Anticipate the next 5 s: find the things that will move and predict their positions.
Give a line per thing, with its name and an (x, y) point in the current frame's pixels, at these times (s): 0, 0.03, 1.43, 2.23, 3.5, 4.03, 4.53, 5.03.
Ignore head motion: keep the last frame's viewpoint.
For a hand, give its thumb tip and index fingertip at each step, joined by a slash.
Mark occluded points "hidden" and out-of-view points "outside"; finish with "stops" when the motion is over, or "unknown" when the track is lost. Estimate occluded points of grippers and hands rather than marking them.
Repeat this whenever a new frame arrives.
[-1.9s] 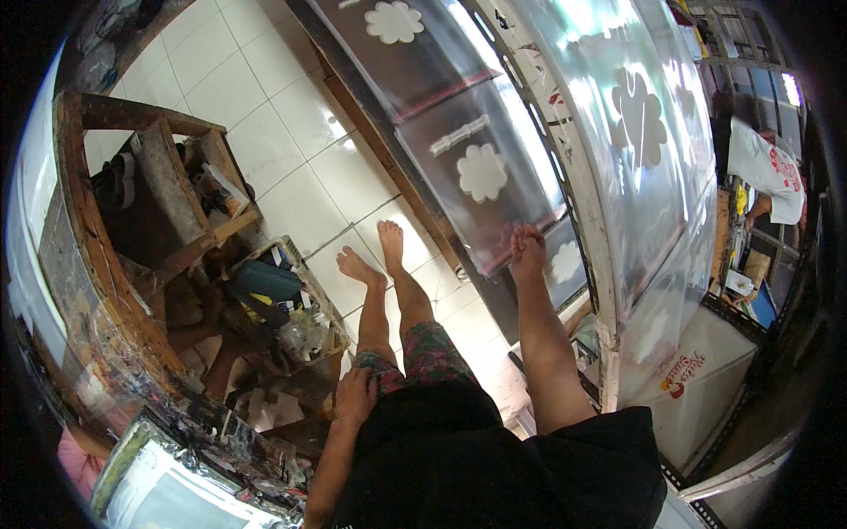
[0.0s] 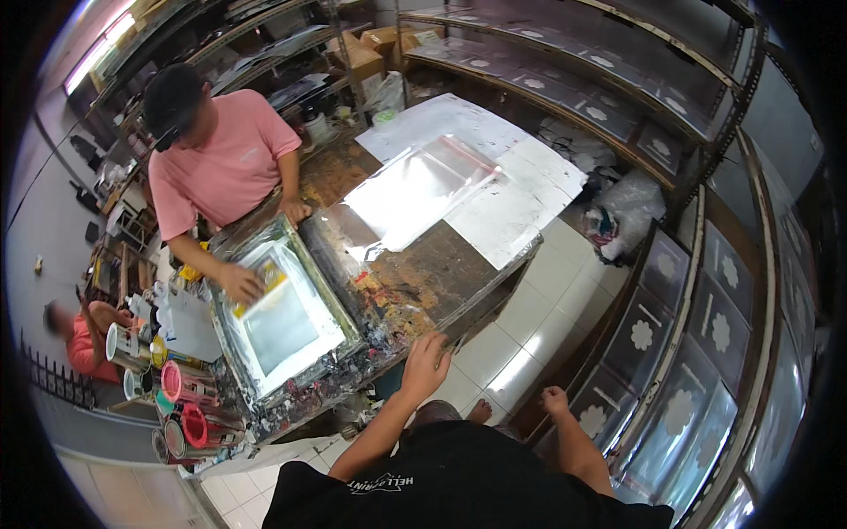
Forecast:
clear plastic bag with white flower print: hidden hidden (337, 228) (440, 217) (491, 430) (411, 522) outside outside
left hand: (448, 358)/(443, 340) (446, 355)/(440, 336) (444, 292)/(436, 269) (494, 205)/(495, 199) (460, 453)/(477, 448) (381, 456)/(383, 453) (340, 481)/(345, 476) (335, 482)/(342, 477)
right hand: (543, 392)/(542, 390) (543, 388)/(542, 386) (532, 376)/(532, 374) (540, 422)/(540, 423) (512, 472)/(514, 465) outside outside outside

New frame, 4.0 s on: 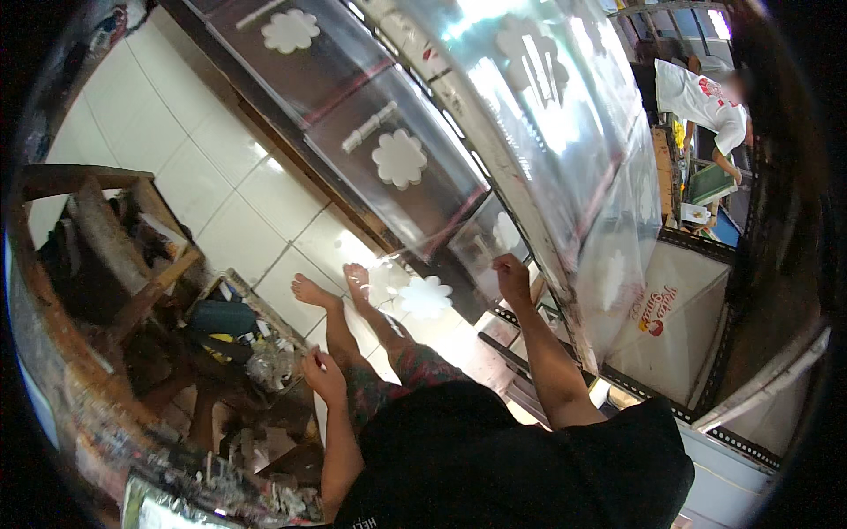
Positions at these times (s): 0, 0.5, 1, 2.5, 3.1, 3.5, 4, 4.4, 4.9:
clear plastic bag with white flower print: (425, 296) (514, 233) (518, 230) hidden hidden hidden hidden hidden hidden
left hand: (320, 353)/(316, 348) (376, 378)/(367, 372) (379, 383)/(369, 375) (154, 274)/(145, 263) (40, 298)/(33, 318) unknown
right hand: (498, 265)/(495, 262) (555, 219)/(552, 216) (558, 195)/(557, 192) (294, 178)/(293, 178) (166, 67)/(170, 67) (145, 51)/(151, 52) (78, 74)/(80, 77) unknown

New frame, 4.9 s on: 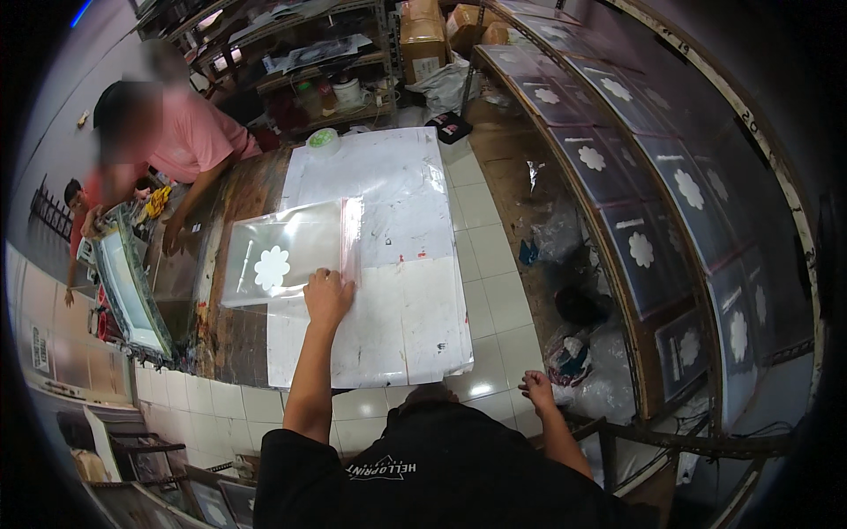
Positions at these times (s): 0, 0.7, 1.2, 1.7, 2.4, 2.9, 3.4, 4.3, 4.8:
clear plastic bag with white flower print: (274, 268) (359, 269) (504, 227) (733, 235) hidden hidden hidden hidden (759, 304)
clear plastic bag with white flower print: hidden hidden hidden hidden hidden hidden hidden (337, 239) (483, 231)
left hand: (343, 284)/(337, 279) (417, 286)/(417, 284) (500, 266)/(502, 254) (528, 284)/(526, 277) (576, 316)/(576, 311) (569, 320)/(568, 316) (542, 306)/(537, 300) (415, 262)/(409, 258) (535, 280)/(534, 260)
right hand: (525, 377)/(524, 374) (443, 275)/(430, 268) (574, 216)/(561, 196) (775, 275)/(774, 265) (768, 373)/(768, 370) (769, 356)/(770, 355) (770, 305)/(775, 301) (527, 243)/(517, 238) (539, 236)/(527, 223)

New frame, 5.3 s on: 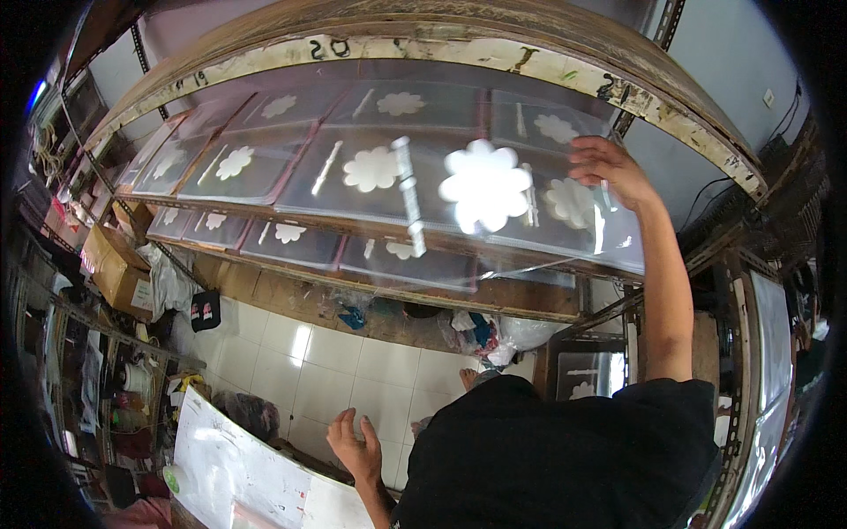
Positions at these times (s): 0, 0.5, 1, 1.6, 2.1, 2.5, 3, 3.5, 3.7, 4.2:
clear plastic bag with white flower print: (484, 185) (568, 204) (572, 204) (568, 207) hidden hidden hidden hidden hidden (573, 200)
left hand: (364, 420)/(353, 412) (390, 395)/(385, 387) (388, 412)/(383, 405) (365, 425)/(356, 420) (311, 492)/(290, 501) (281, 497)/(270, 518) (281, 516)/outside (279, 520)/outside (281, 522)/outside (295, 509)/(286, 519)
right hand: (584, 168)/(571, 146) (637, 205)/(631, 190) (640, 208)/(632, 194) (540, 170)/(534, 163) (372, 392)/(369, 393) (373, 344)/(373, 345) (344, 326)/(345, 326) (338, 325)/(339, 325) (340, 327)/(341, 327) (358, 346)/(360, 344)

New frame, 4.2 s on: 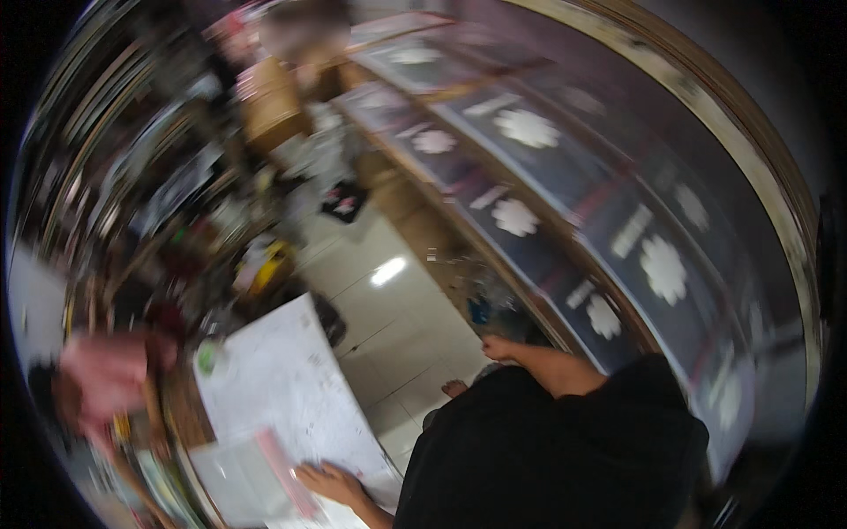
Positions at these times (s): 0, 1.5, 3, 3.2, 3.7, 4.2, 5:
clear plastic bag with white flower print: hidden (174, 514) (383, 395) (484, 333) (718, 205) hidden hidden
left hand: (323, 463)/(304, 464) (345, 462)/(324, 458) (442, 431)/(428, 405) (381, 411)/(367, 396) (351, 412)/(338, 408) (362, 405)/(345, 405) (358, 404)/(339, 406)
right hand: (482, 354)/(483, 352) (486, 370)/(484, 368) (449, 355)/(421, 348) (560, 249)/(529, 224) (738, 227)/(735, 216) (738, 265)/(736, 257) (730, 266)/(731, 259)

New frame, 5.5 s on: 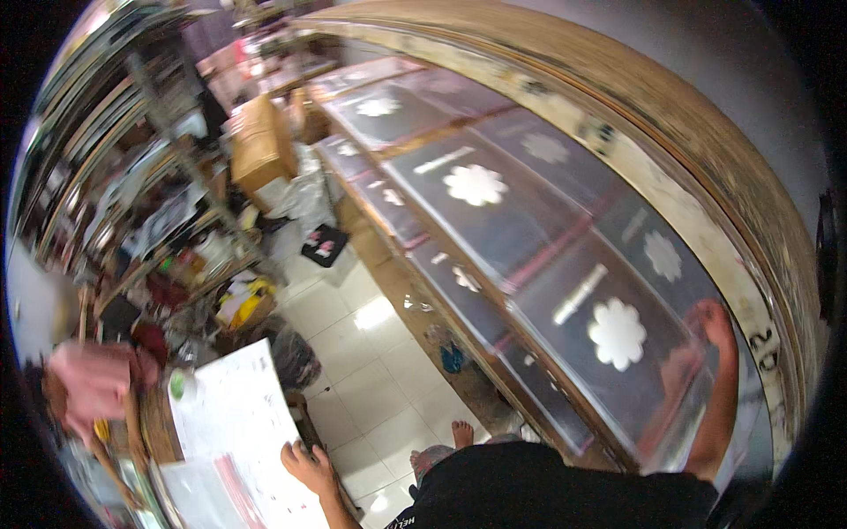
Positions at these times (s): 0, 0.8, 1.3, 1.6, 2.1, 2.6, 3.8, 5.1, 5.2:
clear plastic bag with white flower print: hidden hidden (136, 518) (136, 518) (136, 518) (228, 497) (593, 337) (648, 431) (654, 431)
left hand: (313, 450)/(296, 443) (317, 451)/(303, 445) (300, 498)/(284, 496) (302, 495)/(285, 493) (247, 507)/(225, 509) (283, 485)/(284, 485) (342, 436)/(339, 423) stops
right hand: (702, 317)/(703, 311) (410, 277)/(396, 271) (379, 418)/(377, 417) (411, 411)/(408, 410) (428, 410)/(425, 407) (398, 430)/(396, 426) (688, 346)/(698, 309) (687, 361)/(689, 354) (693, 349)/(694, 339)

